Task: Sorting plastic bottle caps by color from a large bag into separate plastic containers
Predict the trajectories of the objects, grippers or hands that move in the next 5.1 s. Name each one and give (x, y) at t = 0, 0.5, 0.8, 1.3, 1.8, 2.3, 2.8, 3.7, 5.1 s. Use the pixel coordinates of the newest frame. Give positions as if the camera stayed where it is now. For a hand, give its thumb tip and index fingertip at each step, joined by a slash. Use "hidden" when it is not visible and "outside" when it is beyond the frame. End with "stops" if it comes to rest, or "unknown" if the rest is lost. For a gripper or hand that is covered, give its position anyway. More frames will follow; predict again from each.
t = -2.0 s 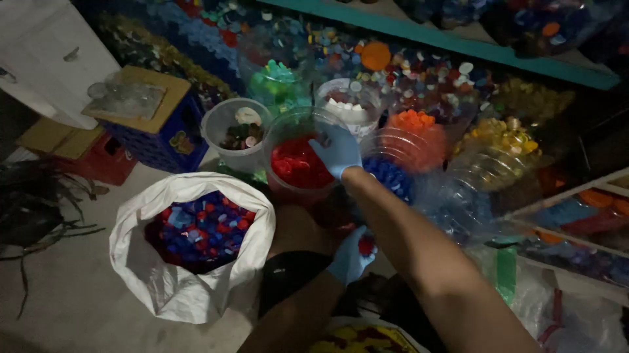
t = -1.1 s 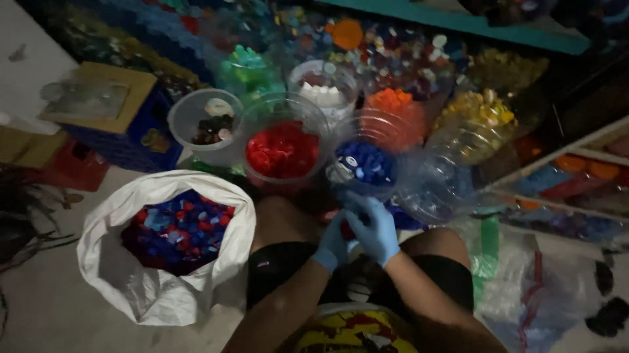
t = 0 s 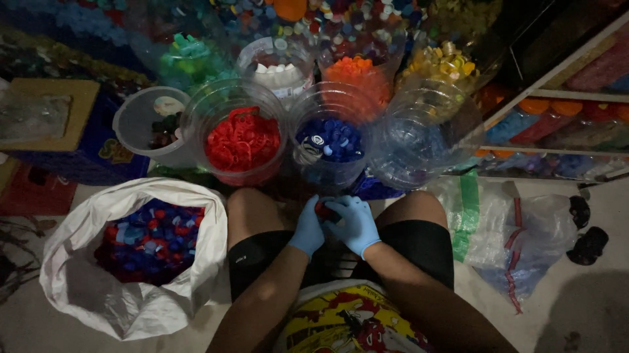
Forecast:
right hand: (328, 224)/(326, 206) (331, 212)/(328, 206) (293, 171)/(288, 163) (236, 120)/(240, 116) (272, 132)/(274, 120) (347, 222)/(345, 209) (331, 214)/(330, 197) (333, 214)/(338, 194) (338, 117)/(346, 104)

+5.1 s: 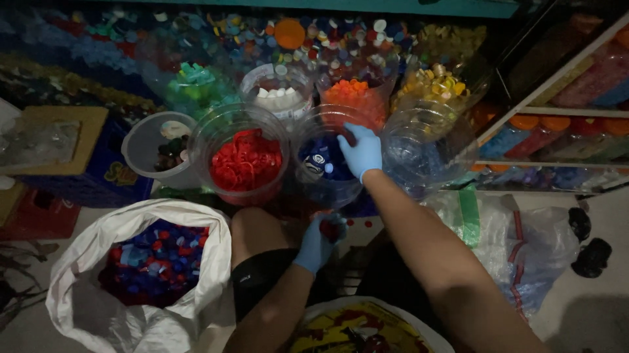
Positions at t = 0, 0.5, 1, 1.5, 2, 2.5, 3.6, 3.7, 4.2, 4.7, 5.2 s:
red bottle cap: hidden hidden hidden (335, 223) (265, 179) hidden hidden hidden hidden hidden hidden
blue bottle cap: hidden hidden hidden hidden hidden hidden hidden hidden hidden (344, 222) (343, 143)
left hand: (331, 209)/(333, 211) (324, 209)/(331, 210) (323, 209)/(337, 208) (316, 206)/(316, 213) (296, 209)/(301, 209) (240, 202)/(248, 201) (316, 211)/(325, 209) (320, 213)/(328, 212) (318, 210)/(333, 205) (330, 213)/(339, 211) (316, 211)/(327, 208)
right hand: (339, 138)/(346, 126) (352, 232)/(352, 216) (335, 236)/(334, 219) (336, 231)/(333, 216) (262, 191)/(260, 172) (230, 148)/(231, 133) (344, 246)/(345, 235) (343, 242)/(345, 226) (333, 237)/(334, 221) (342, 229)/(339, 213) (335, 148)/(340, 133)

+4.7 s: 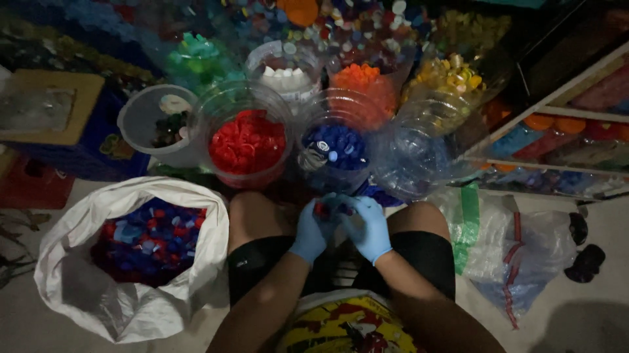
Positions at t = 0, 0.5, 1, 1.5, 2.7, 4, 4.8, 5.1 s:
blue bottle cap: (346, 208) (350, 125) hidden hidden hidden hidden hidden hidden
left hand: (330, 198)/(340, 197) (316, 195)/(328, 192) (318, 196)/(331, 191) (318, 195)/(334, 193) (324, 195)/(335, 197) (331, 200)/(333, 200) (324, 192)/(335, 191) (327, 190)/(335, 194)
right hand: (342, 215)/(341, 198) (341, 130)/(347, 114) (347, 127)/(351, 112) (359, 215)/(355, 206) (347, 207)/(355, 192) (346, 125)/(356, 103) (340, 220)/(340, 202) (336, 222)/(333, 202)

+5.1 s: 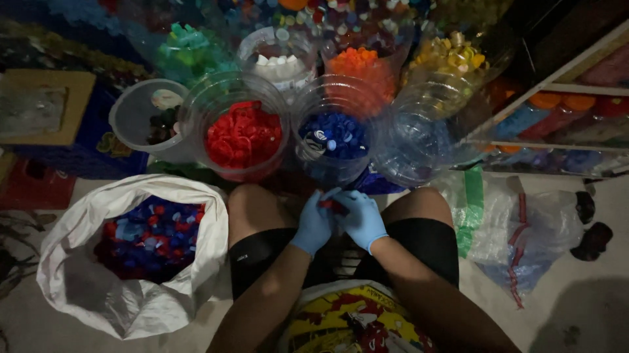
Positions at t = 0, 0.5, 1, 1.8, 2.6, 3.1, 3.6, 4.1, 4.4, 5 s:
red bottle cap: hidden (343, 197) (265, 141) hidden hidden hidden hidden hidden hidden hidden
red bottle cap: hidden hidden hidden hidden (335, 203) (336, 204) (296, 179) hidden hidden hidden
left hand: (326, 185)/(335, 189) (320, 185)/(329, 189) (322, 193)/(331, 188) (311, 182)/(312, 190) (322, 188)/(336, 191) (324, 186)/(334, 192) (318, 188)/(316, 190) (314, 185)/(320, 188) (322, 188)/(332, 185) (317, 187)/(329, 184)
right hand: (336, 217)/(333, 197) (342, 203)/(342, 189) (264, 152)/(264, 129) (226, 122)/(232, 105) (342, 211)/(341, 192) (339, 215)/(337, 196) (298, 189)/(294, 170) (229, 124)/(229, 107) (229, 122)/(232, 105) (265, 156)/(259, 134)

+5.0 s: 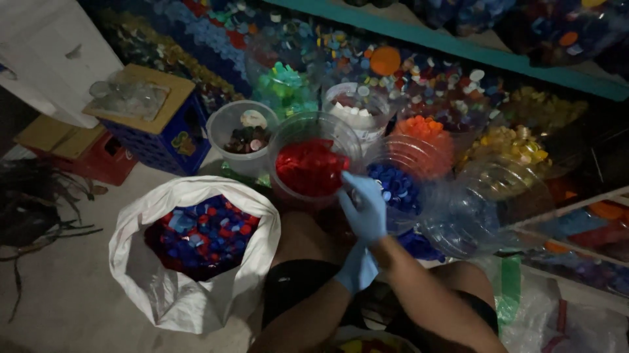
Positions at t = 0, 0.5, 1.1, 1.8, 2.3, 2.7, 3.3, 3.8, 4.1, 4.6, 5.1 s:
blue bottle cap: hidden hidden hidden (414, 244) (407, 178) hidden hidden hidden hidden hidden hidden
left hand: (370, 235)/(381, 236) (366, 238)/(384, 243) (366, 226)/(388, 231) (367, 242)/(379, 248) (378, 248)/(385, 256) (377, 246)/(386, 255) (379, 248)/(381, 253) (303, 222)/(300, 225) (222, 244)/(216, 241) (244, 255)/(231, 245) (203, 225)/(197, 212)
right hand: (341, 194)/(344, 174) (382, 281)/(388, 256) (369, 268)/(376, 250) (401, 242)/(406, 227) (399, 181)/(405, 168) (401, 177)/(412, 164) (404, 270)/(401, 261) (394, 266)/(388, 257) (388, 261)/(382, 254) stops

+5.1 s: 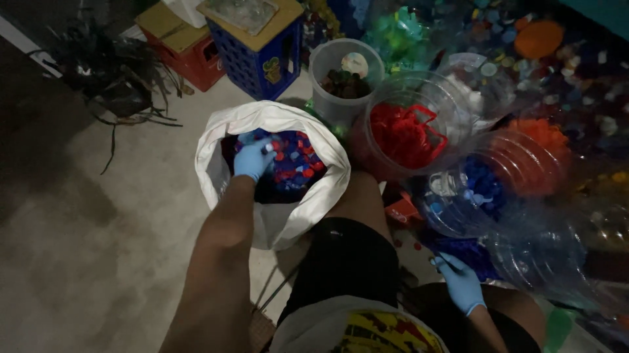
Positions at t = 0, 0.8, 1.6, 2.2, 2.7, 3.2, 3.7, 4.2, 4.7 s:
large handful of blue and red bottle caps: hidden hidden hidden (286, 171) (397, 219) (443, 273) (442, 271) (445, 271) (447, 272)
left hand: (272, 156)/(271, 141) (283, 175)/(263, 138) (298, 174)/(301, 167) (276, 159)/(276, 152) (391, 205)/(395, 200) (451, 254)/(453, 257) (456, 251)/(455, 248) (460, 253)/(461, 251) (456, 252)/(457, 247)
right hand: (440, 262)/(439, 258) (438, 263)/(433, 257) (438, 265)/(434, 260) (442, 264)/(441, 259) (440, 265)/(441, 255) (458, 276)/(470, 263) (451, 272)/(461, 265) (461, 278)/(466, 269) (464, 280)/(474, 272)

